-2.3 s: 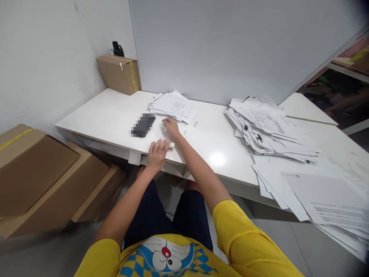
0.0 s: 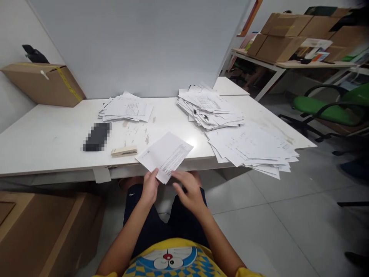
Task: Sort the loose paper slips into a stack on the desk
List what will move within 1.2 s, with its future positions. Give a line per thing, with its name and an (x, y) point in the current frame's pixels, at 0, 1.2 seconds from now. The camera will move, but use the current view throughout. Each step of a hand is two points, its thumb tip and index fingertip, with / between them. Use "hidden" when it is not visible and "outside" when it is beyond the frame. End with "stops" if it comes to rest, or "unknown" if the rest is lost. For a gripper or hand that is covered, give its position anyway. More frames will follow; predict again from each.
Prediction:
white paper slip with lines of text: (165, 155) (162, 163)
left hand: (160, 167)/(159, 166) (143, 168)/(146, 173)
right hand: (173, 184)/(168, 175) (166, 173)/(169, 179)

